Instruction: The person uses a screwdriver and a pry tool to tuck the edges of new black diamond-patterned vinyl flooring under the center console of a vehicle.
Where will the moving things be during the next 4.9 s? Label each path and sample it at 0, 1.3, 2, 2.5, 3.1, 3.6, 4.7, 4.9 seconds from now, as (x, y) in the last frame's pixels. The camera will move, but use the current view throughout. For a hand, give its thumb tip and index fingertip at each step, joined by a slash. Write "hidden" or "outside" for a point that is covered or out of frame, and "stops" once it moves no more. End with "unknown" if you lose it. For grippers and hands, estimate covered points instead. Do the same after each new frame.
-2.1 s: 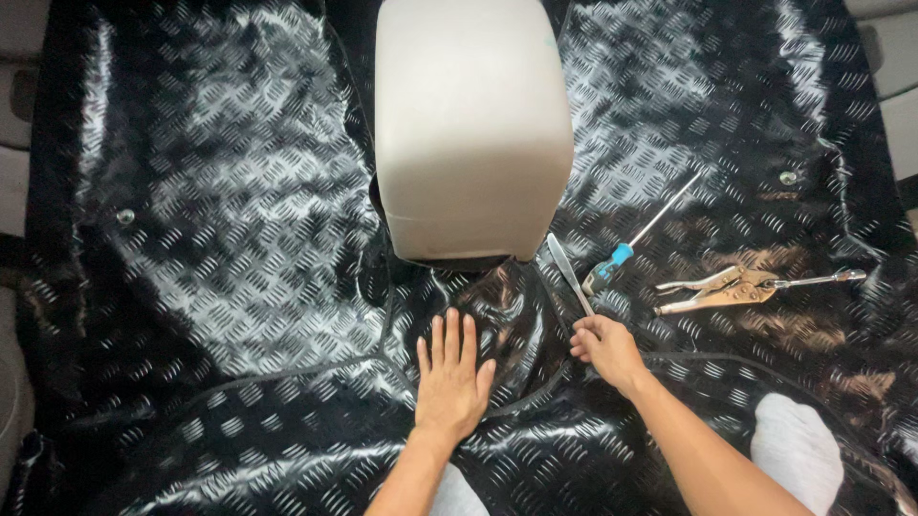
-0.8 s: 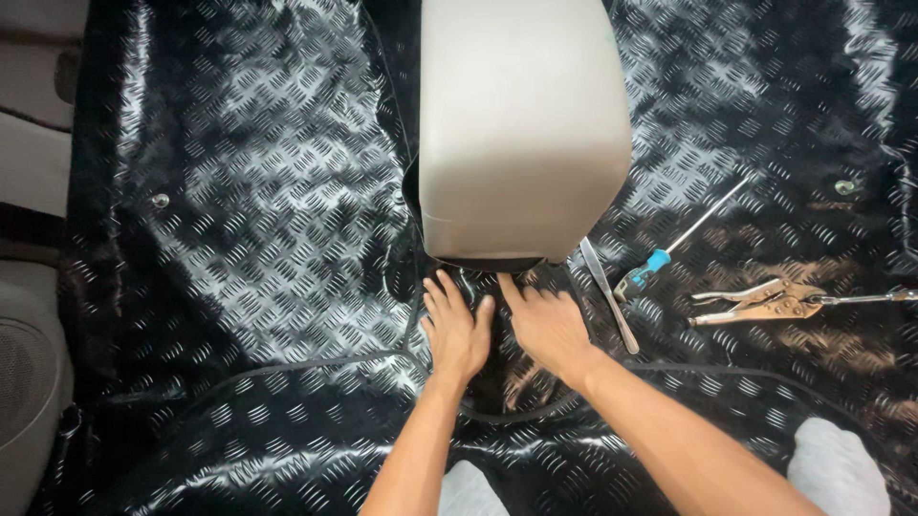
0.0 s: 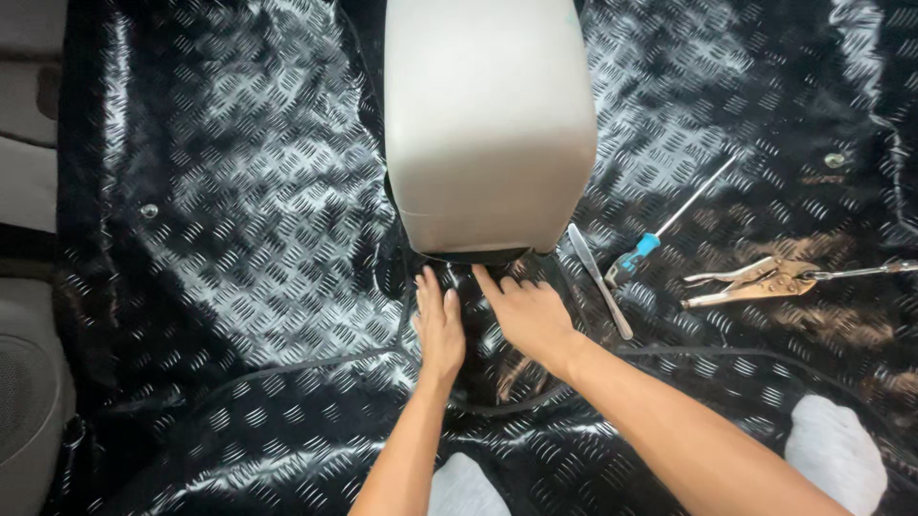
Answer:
silver butter knife (pry tool): (600, 281) (594, 278) (593, 275) (596, 280) (600, 289) (532, 310) (519, 317) (509, 310)
left hand: (452, 294)/(425, 270) (510, 314)/(491, 276) (507, 305)/(490, 260) (510, 308)/(489, 262) (513, 310)/(489, 263) (505, 313)/(497, 265) (494, 308)/(491, 269) (496, 298)/(487, 287)
right hand: (507, 309)/(480, 264) (599, 291)/(593, 288) (602, 286)/(600, 285) (627, 296)/(639, 288) (613, 327)/(620, 317) (552, 340)/(556, 317) (522, 337)/(519, 331) (515, 323)/(513, 330)

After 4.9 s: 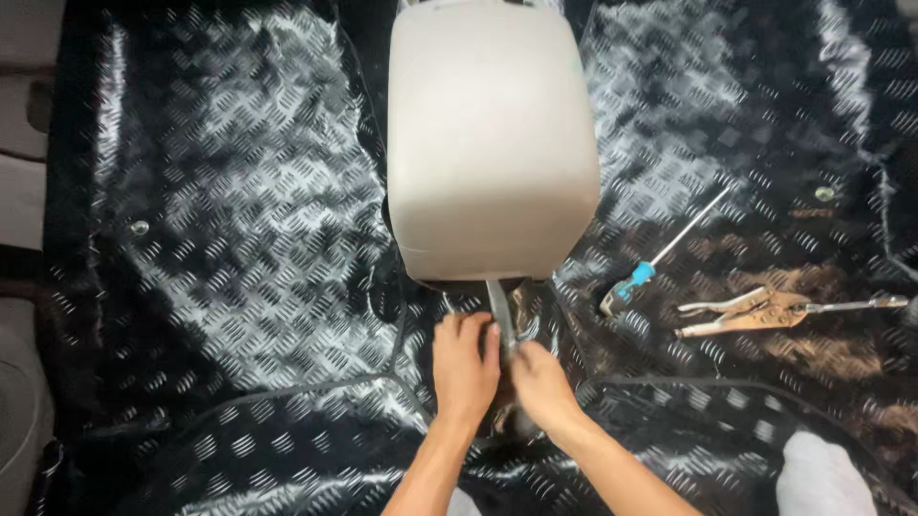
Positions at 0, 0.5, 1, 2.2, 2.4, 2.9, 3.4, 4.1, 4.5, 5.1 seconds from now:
silver butter knife (pry tool): (506, 337) (475, 330) (474, 324) (480, 349) (480, 371) (495, 360) (487, 342) (463, 339) stops
left hand: (494, 328)/(485, 316) (479, 309)/(476, 314) (477, 302)/(475, 313) (488, 317)/(490, 328) (493, 342)/(497, 355) (508, 358)/(499, 360) (513, 345)/(505, 321) (522, 329)/(504, 283) (501, 321)/(492, 288) (516, 290)/(413, 277)
right hand: (513, 351)/(510, 358) (526, 338)/(521, 339) (641, 280)/(657, 278) (519, 291)/(551, 251) (513, 281)/(537, 251) (512, 282)/(537, 245) (520, 284)/(538, 247) (522, 278)/(544, 247) (520, 286)/(536, 256) (525, 279)/(547, 245)

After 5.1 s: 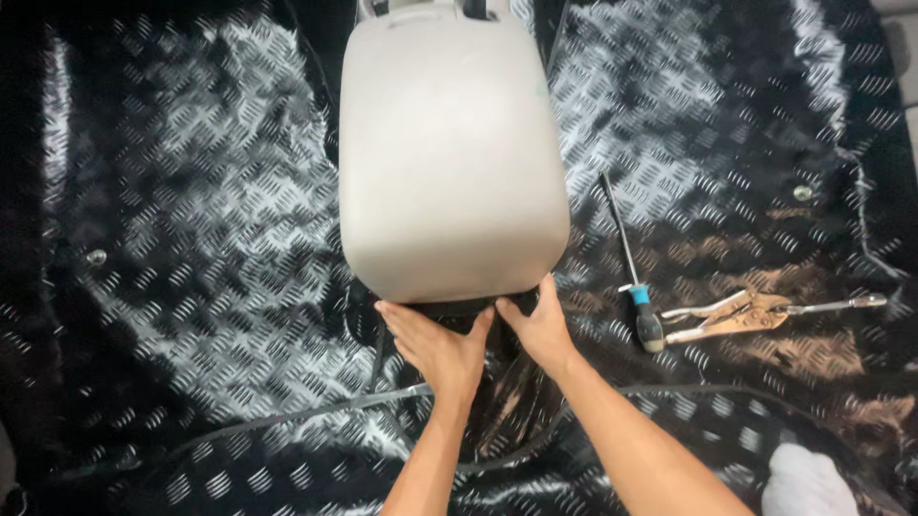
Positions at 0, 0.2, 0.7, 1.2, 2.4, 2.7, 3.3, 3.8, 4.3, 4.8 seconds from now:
right hand: (500, 301)/(521, 265) (500, 301)/(521, 264) (499, 301)/(523, 264) (506, 302)/(531, 260) (510, 309)/(557, 261) (515, 313)/(562, 258) (510, 305)/(538, 263) (500, 304)/(526, 282) (497, 296)/(518, 277) (490, 300)/(520, 270)

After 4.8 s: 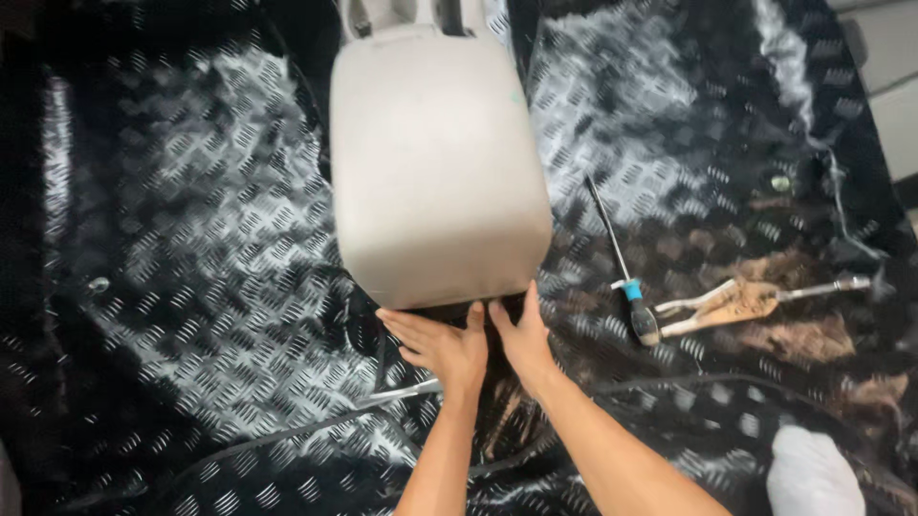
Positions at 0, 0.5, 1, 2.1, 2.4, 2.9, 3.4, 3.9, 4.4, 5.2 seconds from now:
long screwdriver with blue and black handle: (622, 265) (622, 265) (622, 265) (555, 430) (526, 435) (510, 434) (540, 394) (491, 422) (392, 395) (385, 378)
left hand: (484, 301)/(383, 313) (481, 306)/(381, 311) (473, 308)/(380, 310) (452, 348)/(442, 317) (455, 351)/(448, 315) (455, 351)/(451, 314) (451, 350)/(450, 316) (449, 351)/(447, 315) (417, 350)/(411, 349) (411, 361)/(401, 371)
right hand: (492, 303)/(520, 271) (489, 301)/(503, 278) (498, 303)/(514, 277) (546, 457)/(547, 451) (527, 460)/(526, 428) (503, 480)/(513, 413) (556, 444)/(539, 364) (479, 464)/(501, 391) (393, 403)/(404, 375) (411, 407)/(415, 401)

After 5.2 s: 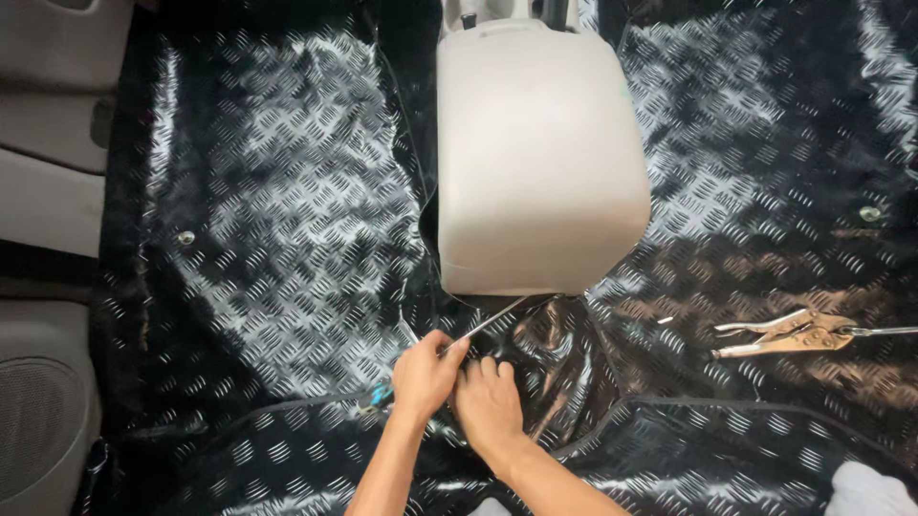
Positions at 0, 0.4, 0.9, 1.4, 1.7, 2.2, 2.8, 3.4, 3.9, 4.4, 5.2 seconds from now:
silver butter knife (pry tool): (416, 345) (472, 385) (547, 437) (719, 335) (659, 396) (605, 358) (597, 352) (590, 352) (586, 355) (590, 357) (595, 353)
long screwdriver with blue and black handle: (438, 354) (439, 352) (436, 347) (435, 348) (439, 339) stops
left hand: (462, 342)/(449, 352) (465, 338)/(452, 347) (461, 338)/(452, 342) (474, 326)/(455, 343) (472, 325)/(451, 342) (470, 321)/(448, 338) stops
right hand: (457, 388)/(461, 383) (452, 401)/(452, 394) (563, 465)/(549, 448) (749, 264)/(715, 285) (612, 360)/(618, 350) (598, 367)/(602, 327) (591, 356)/(587, 325) (586, 360)/(587, 329) (583, 359)/(582, 326) (581, 361)/(582, 331) (586, 351)/(586, 318)

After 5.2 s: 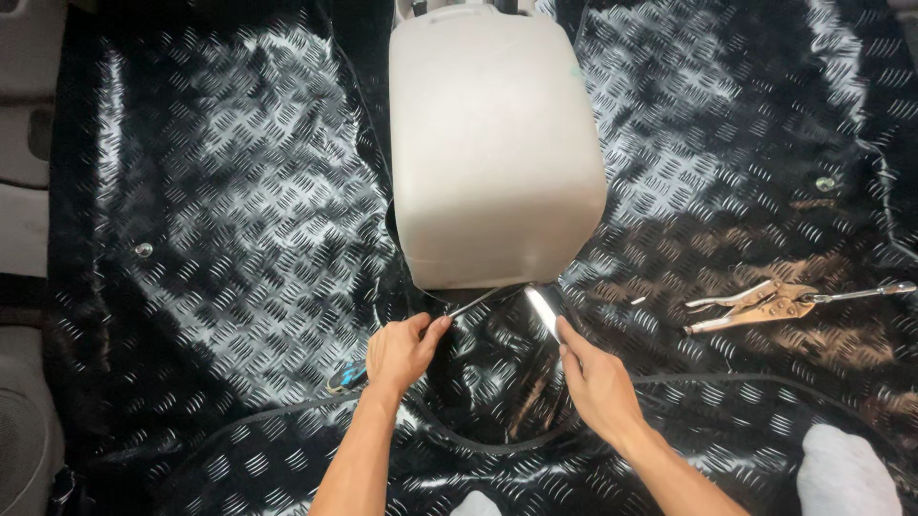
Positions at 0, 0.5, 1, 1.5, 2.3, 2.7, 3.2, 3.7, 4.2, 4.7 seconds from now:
silver butter knife (pry tool): (564, 345) (563, 347) (560, 343) (561, 349) (561, 359) (558, 364) (562, 360) (559, 356) (559, 360) (555, 350)
long screwdriver with blue and black handle: (410, 338) (410, 337) (410, 340) (408, 341) (438, 376) (435, 369) stops
left hand: (446, 317)/(423, 343) (447, 318)/(423, 341) (447, 319)/(426, 340) (446, 320)/(425, 341) (473, 322)/(463, 348) stops
right hand: (562, 344)/(560, 311) (564, 354)/(562, 322) (560, 347)/(557, 314) (558, 349)/(560, 319) (551, 331)/(544, 321) (544, 324)/(536, 322) (542, 314)/(535, 326) (537, 309)/(535, 319) (538, 312)/(534, 323) (533, 302)/(532, 315)

